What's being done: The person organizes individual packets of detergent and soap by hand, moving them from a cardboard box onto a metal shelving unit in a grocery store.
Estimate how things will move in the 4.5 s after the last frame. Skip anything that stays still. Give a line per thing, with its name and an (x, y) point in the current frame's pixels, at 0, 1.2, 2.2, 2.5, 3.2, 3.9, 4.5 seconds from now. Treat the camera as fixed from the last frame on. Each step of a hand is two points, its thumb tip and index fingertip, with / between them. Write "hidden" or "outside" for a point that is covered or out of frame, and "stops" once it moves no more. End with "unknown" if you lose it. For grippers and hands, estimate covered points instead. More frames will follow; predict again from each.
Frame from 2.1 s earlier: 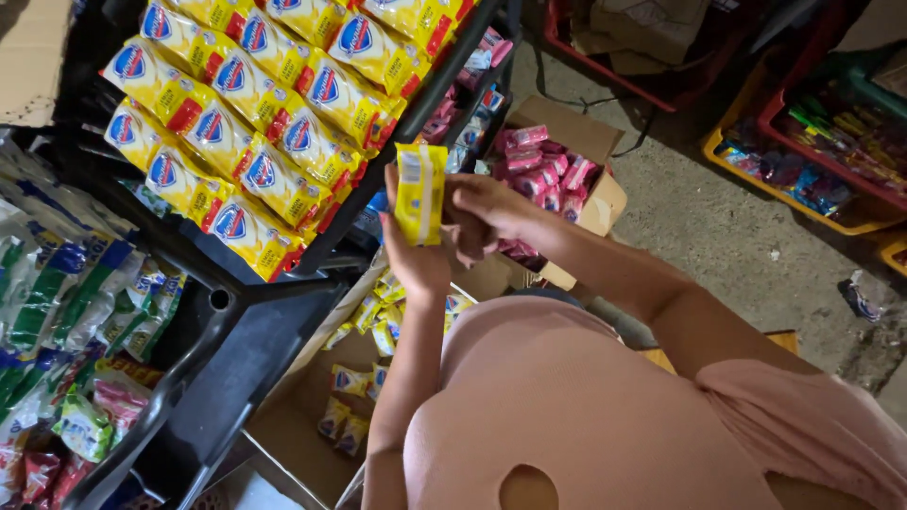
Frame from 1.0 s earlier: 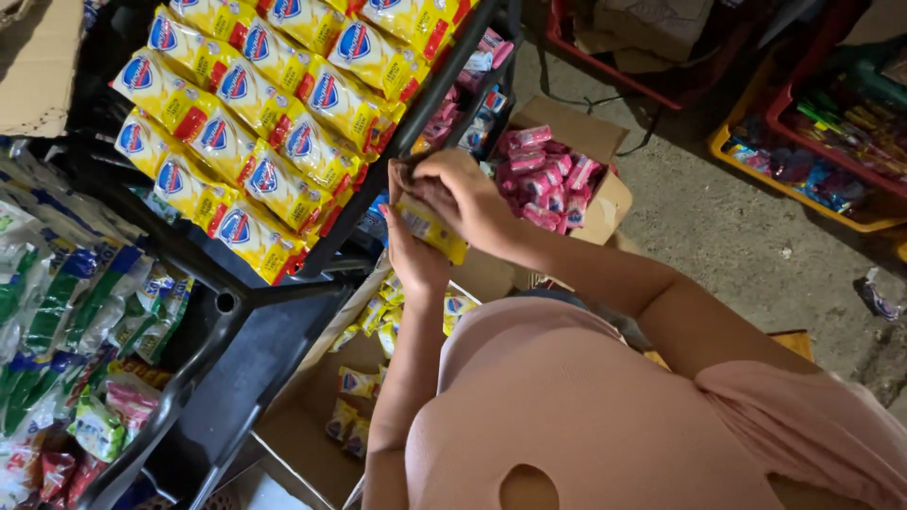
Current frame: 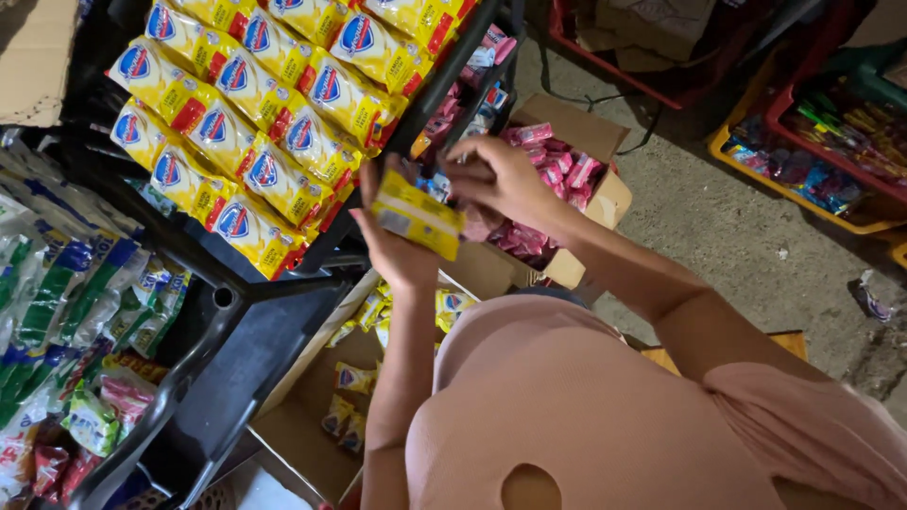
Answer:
yellow Safeguard soap packet: (418, 215) (405, 197) (437, 219) (408, 211) (400, 193) (390, 194) (401, 192)
brown wiping cloth: (475, 210) (436, 219) (424, 170) (487, 207) (488, 221) (428, 204) (437, 181)
left hand: (356, 210)/(359, 167) (364, 186)/(391, 162) (380, 196)/(418, 188) (338, 195)/(365, 152) (404, 182)/(408, 164) (377, 191)/(399, 165) (375, 196)/(412, 176)
right hand: (450, 191)/(446, 158) (419, 213)/(416, 190) (422, 181)/(421, 175) (464, 184)/(460, 173) (455, 187)/(457, 178) (427, 219)/(420, 210) (428, 198)/(422, 189)

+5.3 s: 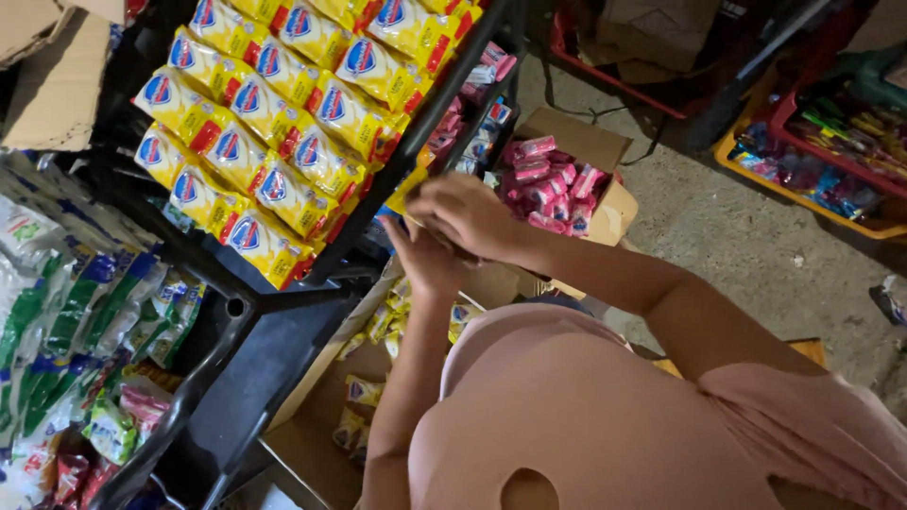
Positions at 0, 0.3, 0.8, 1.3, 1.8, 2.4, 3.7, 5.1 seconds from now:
yellow Safeguard soap packet: (408, 195) (397, 205) (404, 203) (410, 200) (423, 209) (422, 208) (513, 169) outside
brown wiping cloth: (453, 238) (444, 225) (451, 232) (463, 238) (477, 249) (483, 251) (610, 180) (549, 42)
left hand: (381, 223)/(432, 194) (355, 222)/(399, 185) (365, 223)/(402, 185) (367, 219)/(413, 184) (380, 224)/(422, 188) (372, 229)/(409, 189) (518, 192)/(505, 161) outside
right hand: (420, 213)/(413, 213) (432, 228)/(428, 221) (436, 220)/(428, 214) (446, 221)/(437, 212) (440, 206)/(433, 201) (442, 211)/(436, 204) (544, 168)/(543, 149) outside

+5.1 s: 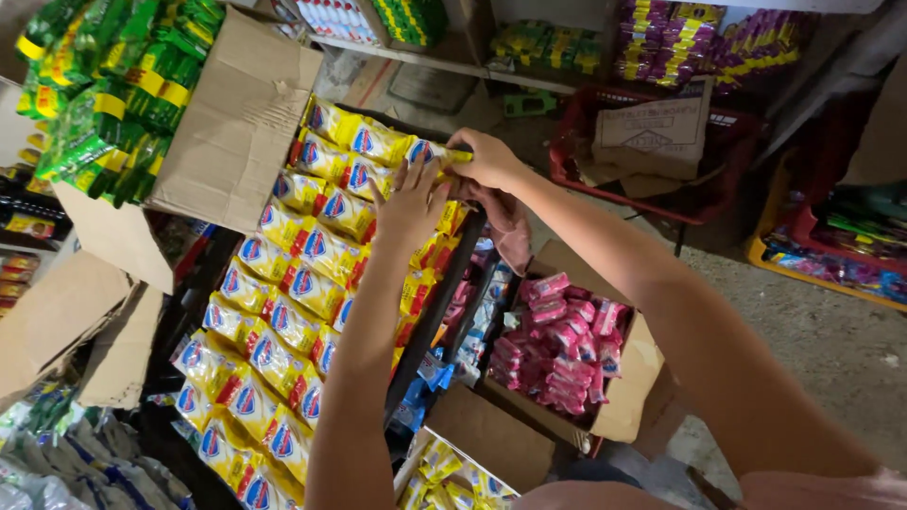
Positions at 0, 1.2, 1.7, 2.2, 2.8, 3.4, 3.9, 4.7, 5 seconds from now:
yellow Safeguard soap packet: hidden hidden hidden hidden outside outside (367, 508) (351, 438) (386, 433)
brown wiping cloth: (506, 227) outside outside (478, 448) outside outside outside (330, 505) (410, 458)
left hand: (442, 185)/(437, 161) outside outside (487, 493)/(494, 502) outside outside outside/(350, 469) (297, 459)/(350, 413) (339, 434)/(372, 407)
right hand: (452, 170)/(451, 148) outside outside (502, 499)/(484, 490) outside/(409, 484) outside outside outside (339, 413)/(345, 402)

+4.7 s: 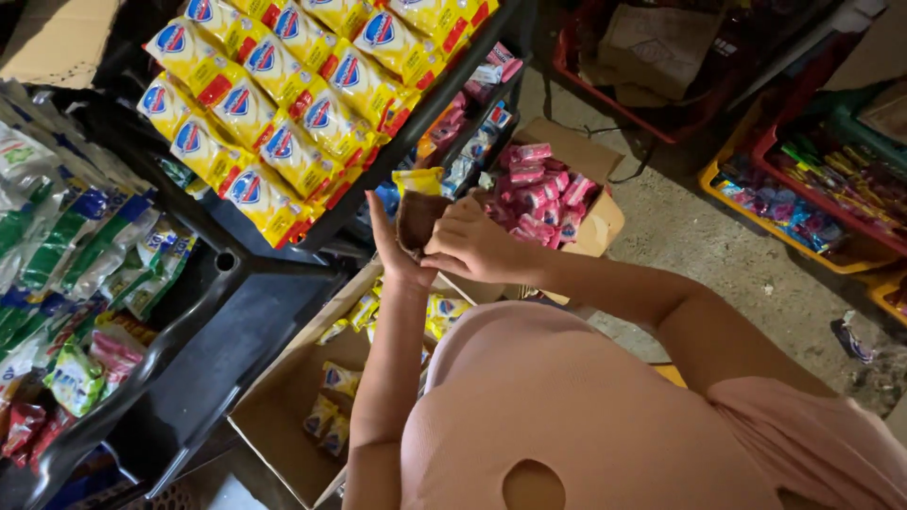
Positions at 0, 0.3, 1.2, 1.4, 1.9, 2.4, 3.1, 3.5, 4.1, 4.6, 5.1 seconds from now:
yellow Safeguard soap packet: (418, 195) (443, 208) (444, 191) (455, 189) (445, 166) (443, 189) (438, 181) (434, 178) (450, 173) (449, 178) (452, 197)
brown wiping cloth: (419, 222) (487, 219) (505, 228) (496, 205) (480, 171) (479, 234) (468, 209) (473, 216) (474, 201) (485, 235) (498, 209)
left hand: (364, 192)/(420, 174) (401, 192)/(435, 182) (393, 197)/(430, 155) (431, 193)/(434, 155) (405, 180)/(425, 155) (393, 180)/(427, 166) (383, 180)/(426, 157) (381, 174)/(422, 152) (407, 179)/(431, 156) (426, 191)/(420, 145) (419, 172)/(435, 152)
right hand: (419, 261)/(431, 256) (437, 154)/(440, 149) (466, 168)/(461, 164) (475, 162)/(469, 167) (425, 203)/(417, 189) (442, 184)/(433, 165) (446, 237)/(435, 228) (458, 237)/(445, 231) (444, 199)/(432, 193) (469, 160)/(457, 159) (464, 194)/(467, 172)

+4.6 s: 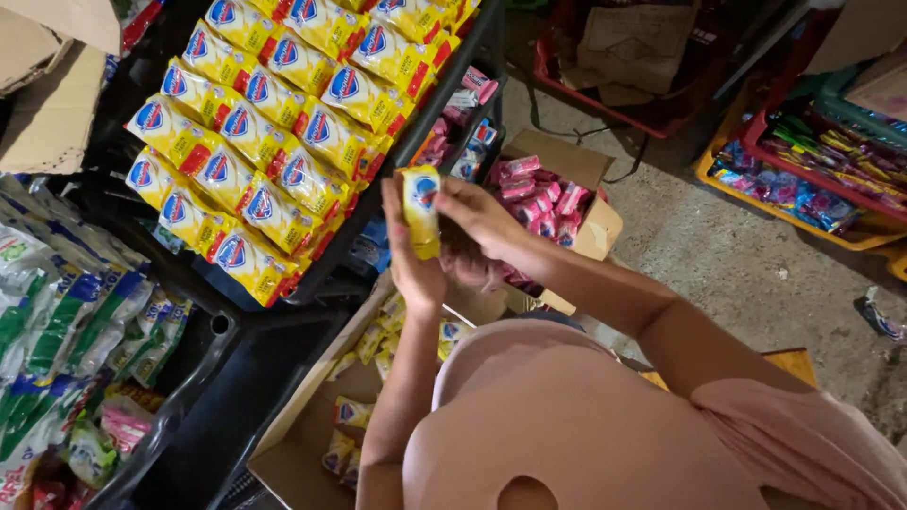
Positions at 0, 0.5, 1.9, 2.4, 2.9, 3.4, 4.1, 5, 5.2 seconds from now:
yellow Safeguard soap packet: (421, 211) (429, 227) (403, 218) (422, 236) (395, 225) (424, 235) (415, 243) (413, 231) (422, 235)
brown wiping cloth: (468, 258) (475, 231) (418, 233) (420, 208) (440, 238) (482, 272) (415, 218) (414, 237) (425, 197)
left hand: (398, 230)/(387, 185) (392, 210)/(406, 186) (372, 227)/(370, 194) (373, 230)/(374, 201) (349, 224)/(342, 186) (373, 212)/(402, 182) (361, 224)/(375, 181) (359, 208)/(384, 181) (361, 201)/(394, 188)
right hand: (437, 190)/(429, 190) (439, 223)/(439, 201) (402, 214)/(395, 211) (412, 198)/(403, 193) (420, 279)/(403, 202) (458, 254)/(434, 234) (398, 212)/(388, 202) (393, 220)/(385, 218) (408, 198)/(399, 194)

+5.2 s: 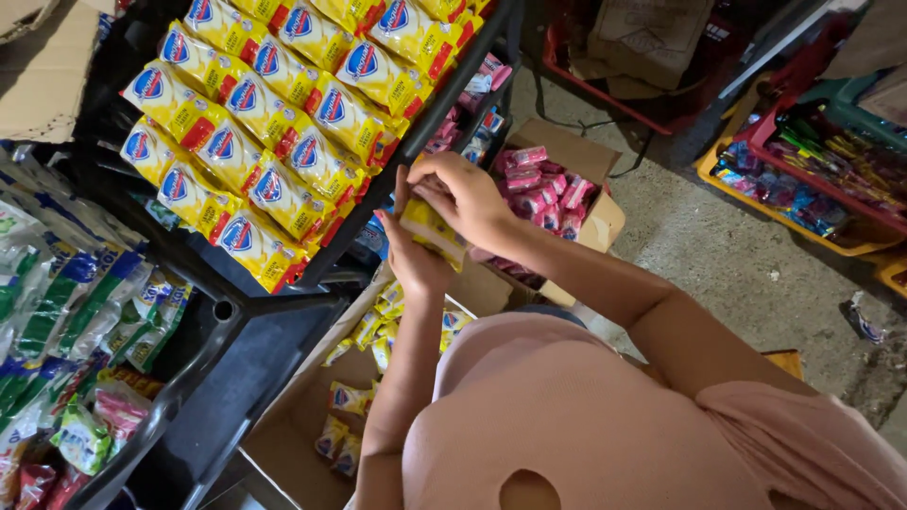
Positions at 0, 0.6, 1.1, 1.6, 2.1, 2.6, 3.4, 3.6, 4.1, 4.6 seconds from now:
yellow Safeguard soap packet: (431, 231) (430, 235) (434, 234) (431, 241) (435, 246) (435, 248) (436, 240) (431, 243) (414, 231) (400, 227)
brown wiping cloth: (437, 191) (435, 209) (450, 215) (429, 237) (433, 228) (432, 231) (454, 222) (449, 234) hidden hidden
left hand: (370, 191)/(404, 179) (374, 188)/(405, 177) (382, 210)/(399, 173) (378, 207)/(404, 176) (380, 199)/(413, 185) (373, 220)/(424, 199) (391, 211)/(403, 180) (392, 211)/(405, 186) (369, 208)/(380, 173) (340, 206)/(346, 171)
right hand: (419, 190)/(410, 187) (407, 200)/(399, 197) (419, 198)/(413, 189) (412, 223)/(404, 218) (415, 222)/(408, 215) (407, 225)/(403, 219) (436, 220)/(428, 211) (430, 227)/(422, 225) (426, 247)/(417, 242) (442, 250)/(434, 249)

